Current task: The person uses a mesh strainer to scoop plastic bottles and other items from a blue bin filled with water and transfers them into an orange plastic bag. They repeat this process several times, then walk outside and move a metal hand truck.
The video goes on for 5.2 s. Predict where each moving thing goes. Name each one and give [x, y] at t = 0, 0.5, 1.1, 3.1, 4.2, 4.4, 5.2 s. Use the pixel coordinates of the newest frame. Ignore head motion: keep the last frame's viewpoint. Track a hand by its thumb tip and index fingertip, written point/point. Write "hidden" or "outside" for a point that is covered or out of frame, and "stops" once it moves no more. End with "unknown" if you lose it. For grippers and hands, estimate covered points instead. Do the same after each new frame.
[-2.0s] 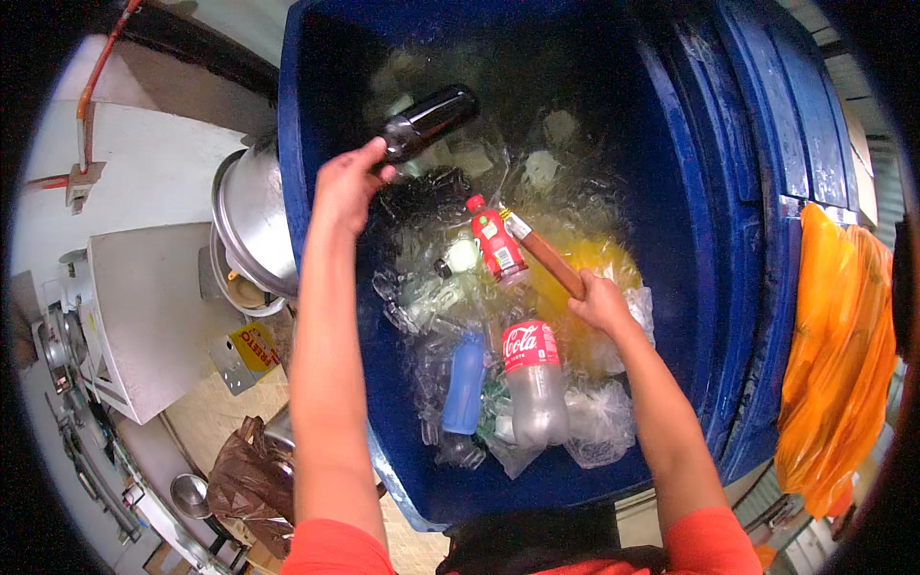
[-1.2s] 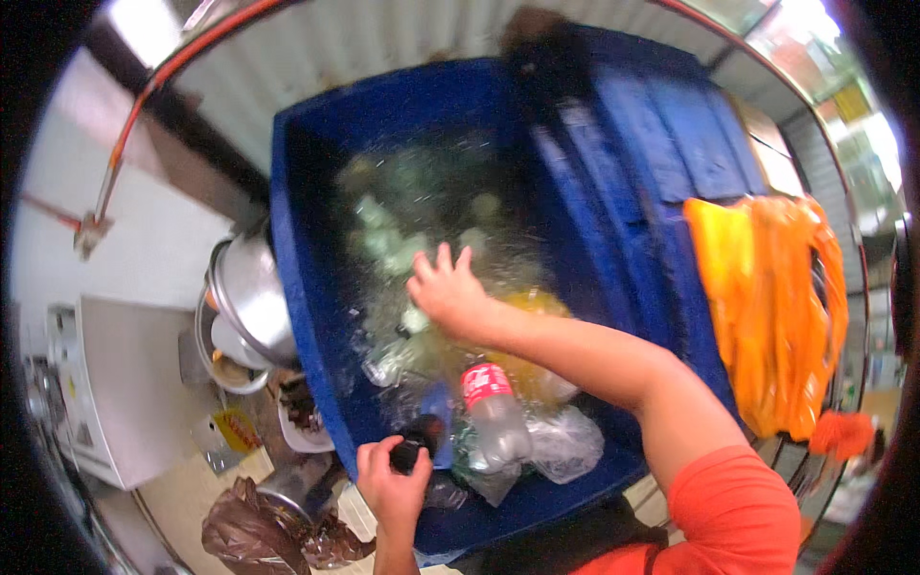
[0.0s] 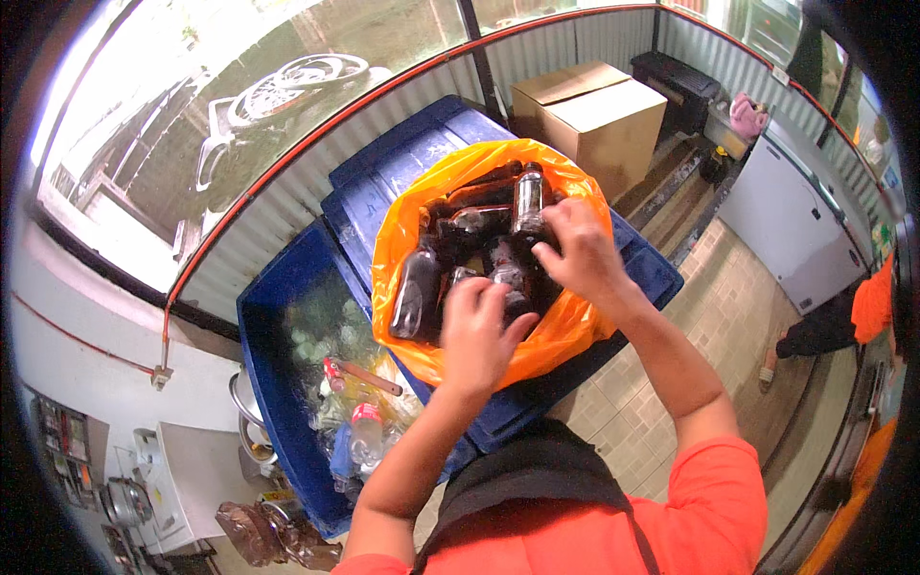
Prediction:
orange plastic bag: [492, 266] [487, 267] [499, 254] [496, 216] [495, 243] stops
dark brown drink bottle: [509, 276] [504, 258] hidden hidden hidden hidden hidden
left hand: [527, 323]/[499, 291] [338, 287]/[370, 274] [349, 264]/[344, 277] [356, 163]/[362, 150] [301, 402]/[319, 397] [415, 453]/[410, 452] [308, 462]/[288, 459]
right hand: [547, 247]/[554, 208] [587, 157]/[580, 161] [636, 146]/[627, 144] [579, 100]/[582, 100] [593, 338]/[573, 270] [478, 480]/[455, 462] [401, 392]/[400, 379]

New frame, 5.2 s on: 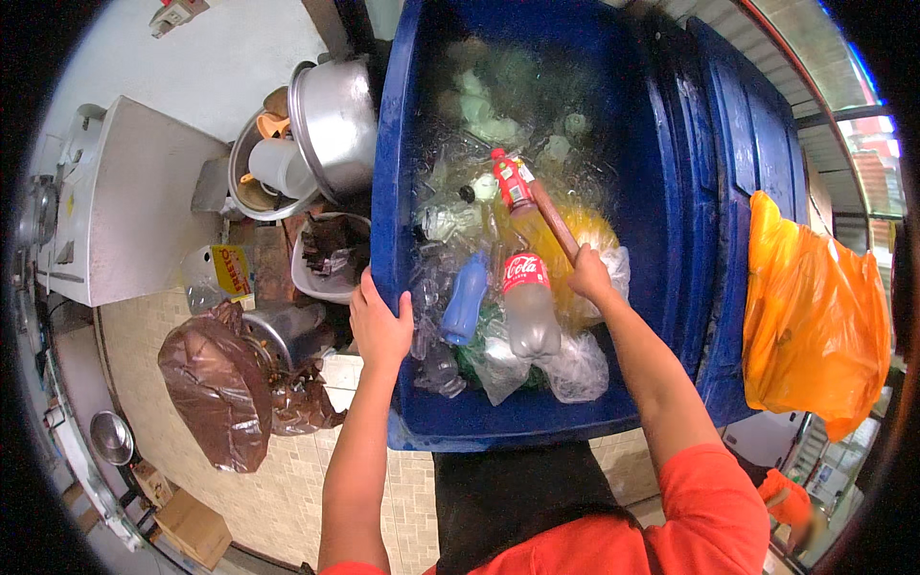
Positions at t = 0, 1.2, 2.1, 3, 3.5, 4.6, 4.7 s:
mesh strainer with wooden handle: [529, 181] [597, 330] [503, 143] [517, 148] [524, 164] [617, 314] [616, 313]
dark brown drink bottle: hidden hidden hidden hidden hidden [565, 324] [596, 326]
pale green drink bottle: hidden hidden hidden [478, 119] [478, 122] [571, 231] [570, 230]
cream drink bottle with black cap: hidden [525, 243] [505, 224] [505, 224] [505, 224] [538, 238] [537, 235]
left hand: [403, 298]/[364, 272] [403, 291]/[366, 266] [401, 293]/[364, 274] [397, 298]/[360, 285] [456, 221]/[452, 176] [538, 336]/[547, 321] [567, 343]/[581, 327]
right hand: [573, 272]/[581, 256] [652, 456]/[655, 422] [543, 207]/[538, 180] [584, 198]/[584, 189] [582, 237]/[587, 228] [603, 385]/[610, 374] [600, 383]/[606, 371]

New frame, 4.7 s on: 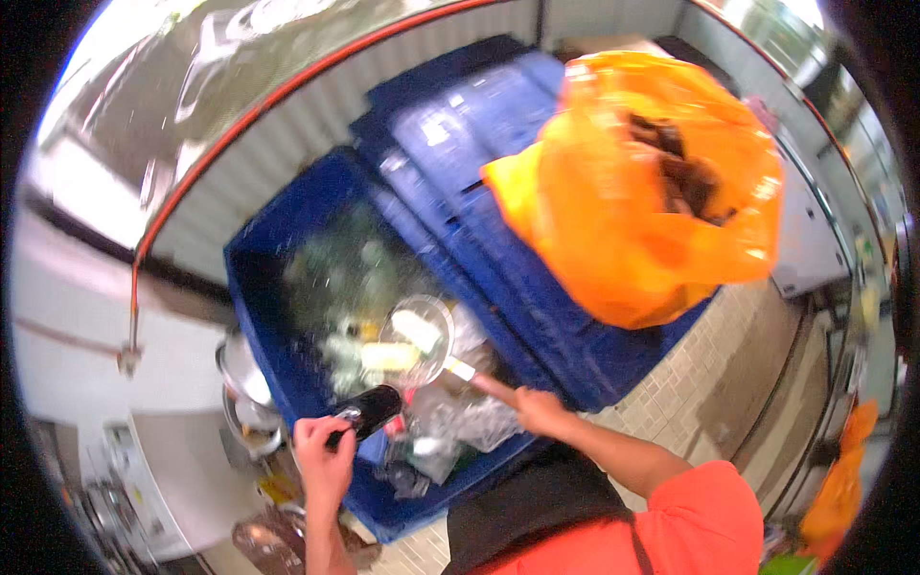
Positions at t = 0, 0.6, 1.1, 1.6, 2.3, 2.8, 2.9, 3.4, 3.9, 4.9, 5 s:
mesh strainer with wooden handle: [459, 368] [451, 364] [450, 364] [454, 361] [479, 341] [366, 247] [367, 239] [376, 261] [402, 266] [388, 269] [392, 275]
dark brown drink bottle: [365, 414] [671, 129] [659, 165] hidden hidden hidden hidden hidden hidden hidden hidden
pale green drink bottle: [415, 329] [415, 326] [416, 325] [417, 324] [429, 360] stops
cream drink bottle with black cap: [388, 356] [383, 349] [382, 348] [384, 345] [390, 334] stops
left hand: [349, 434]/[345, 423] [697, 101]/[667, 82] [665, 187]/[641, 154] [654, 417]/[676, 381] [315, 397]/[278, 390] [313, 402]/[277, 394] stops
right hand: [523, 412]/[525, 399] [493, 407]/[492, 392] [489, 407]/[488, 390] [506, 409]/[504, 398] [604, 384]/[593, 369] [423, 264]/[422, 256] [420, 255]/[420, 249] [421, 278]/[424, 268] [426, 272]/[429, 268] [428, 296]/[434, 288] [434, 304]/[441, 296]

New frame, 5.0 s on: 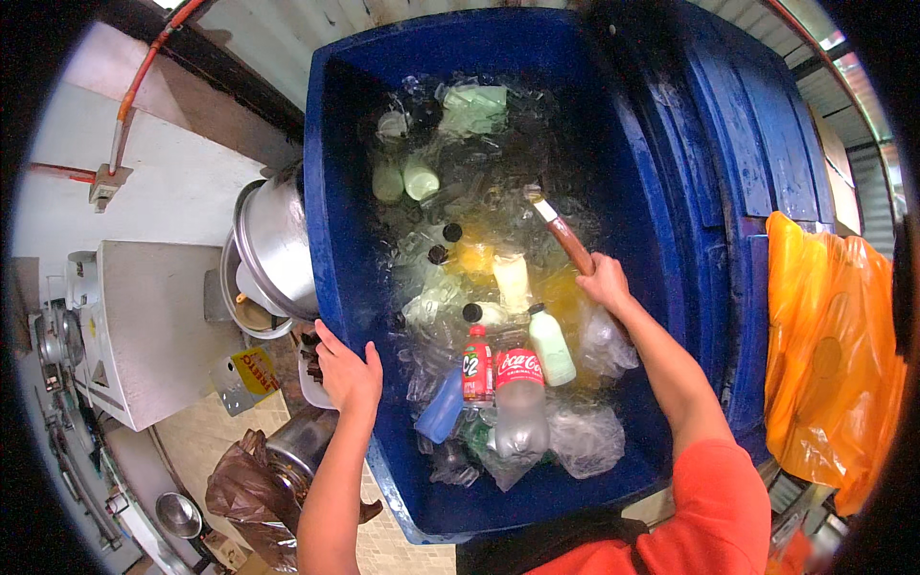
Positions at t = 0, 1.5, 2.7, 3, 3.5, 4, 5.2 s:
mesh strainer with wooden handle: [543, 208] [571, 408] [561, 389] [570, 393] [681, 372] [580, 101] [544, 137]
dark brown drink bottle: hidden [788, 418] [861, 406] stops
left hand: [366, 348]/[313, 323] [742, 403]/[842, 329] [646, 501]/[628, 488] [419, 497]/[403, 486] [385, 361]/[332, 338] [384, 369]/[328, 345] [383, 380]/[325, 355]
right hand: [581, 277]/[590, 270] [592, 444]/[593, 430] [576, 441]/[579, 423] [610, 443]/[617, 423] [773, 431]/[776, 426] [644, 141]/[649, 129] [615, 187]/[611, 171]

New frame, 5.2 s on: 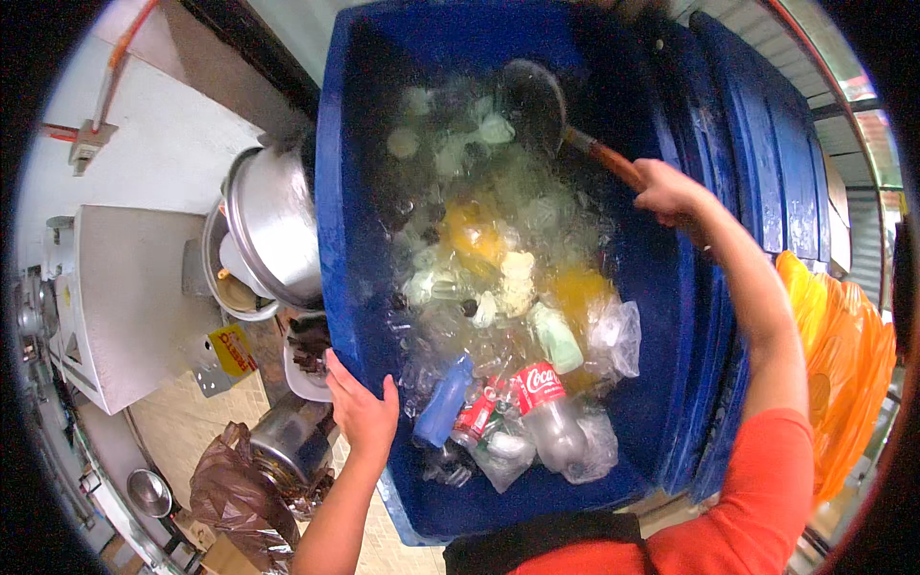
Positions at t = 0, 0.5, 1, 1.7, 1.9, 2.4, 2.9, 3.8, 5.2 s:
mesh strainer with wooden handle: [576, 139] [560, 135] [554, 255] [607, 393] [606, 378] [630, 392] stops
orange plastic bag: [839, 359] [839, 359] [839, 359] [839, 359] [839, 359] [839, 359] [839, 359] [841, 395] [828, 393]
dark brown drink bottle: hidden [485, 114] [432, 189] [475, 266] [502, 337] hidden [866, 378] [873, 406] hidden
left hand: [385, 379]/[324, 353] [383, 372]/[321, 345] [395, 216]/[386, 171] [458, 291]/[428, 262] [476, 305]/[448, 272] unknown
right hand: [642, 202]/[638, 185] [633, 210]/[629, 191] [629, 339]/[630, 318] [600, 463]/[614, 451] [596, 436]/[606, 418] [667, 502]/[672, 481] [696, 514]/[700, 498] unknown

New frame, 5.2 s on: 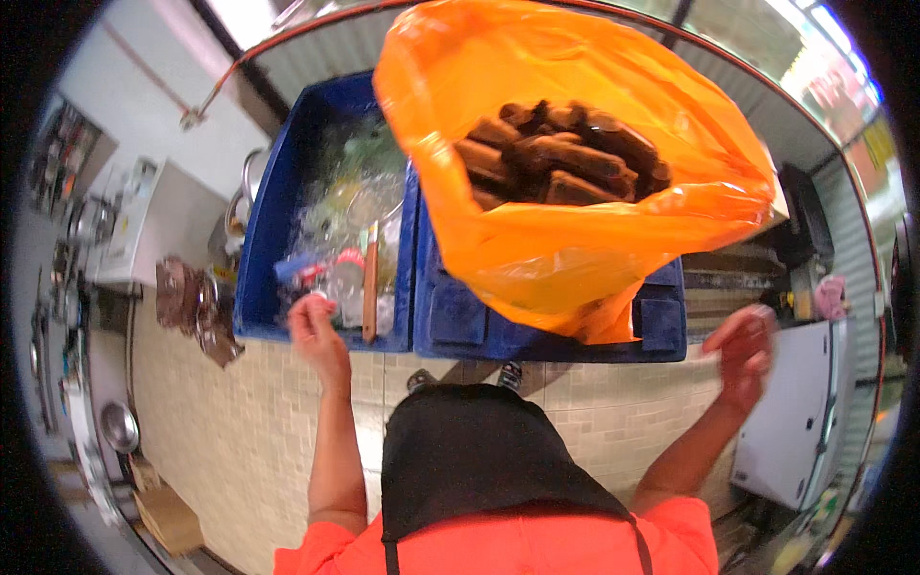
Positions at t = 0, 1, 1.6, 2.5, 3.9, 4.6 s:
mesh strainer with wooden handle: [374, 233] [353, 239] [385, 233] stops
pale green drink bottle: hidden [330, 250] [369, 243] [358, 244] outside [643, 179]
pale green drink bottle: hidden hidden [327, 221] [341, 227] outside [587, 131]
left hand: [315, 305]/[319, 302] [315, 460]/[318, 461] [250, 312]/[250, 309] [341, 234]/[344, 232] unknown
right hand: [756, 371]/[748, 303] [364, 304]/[369, 289] [383, 260]/[392, 256] [354, 260]/[381, 259] [591, 91]/outside [744, 217]/[760, 217]

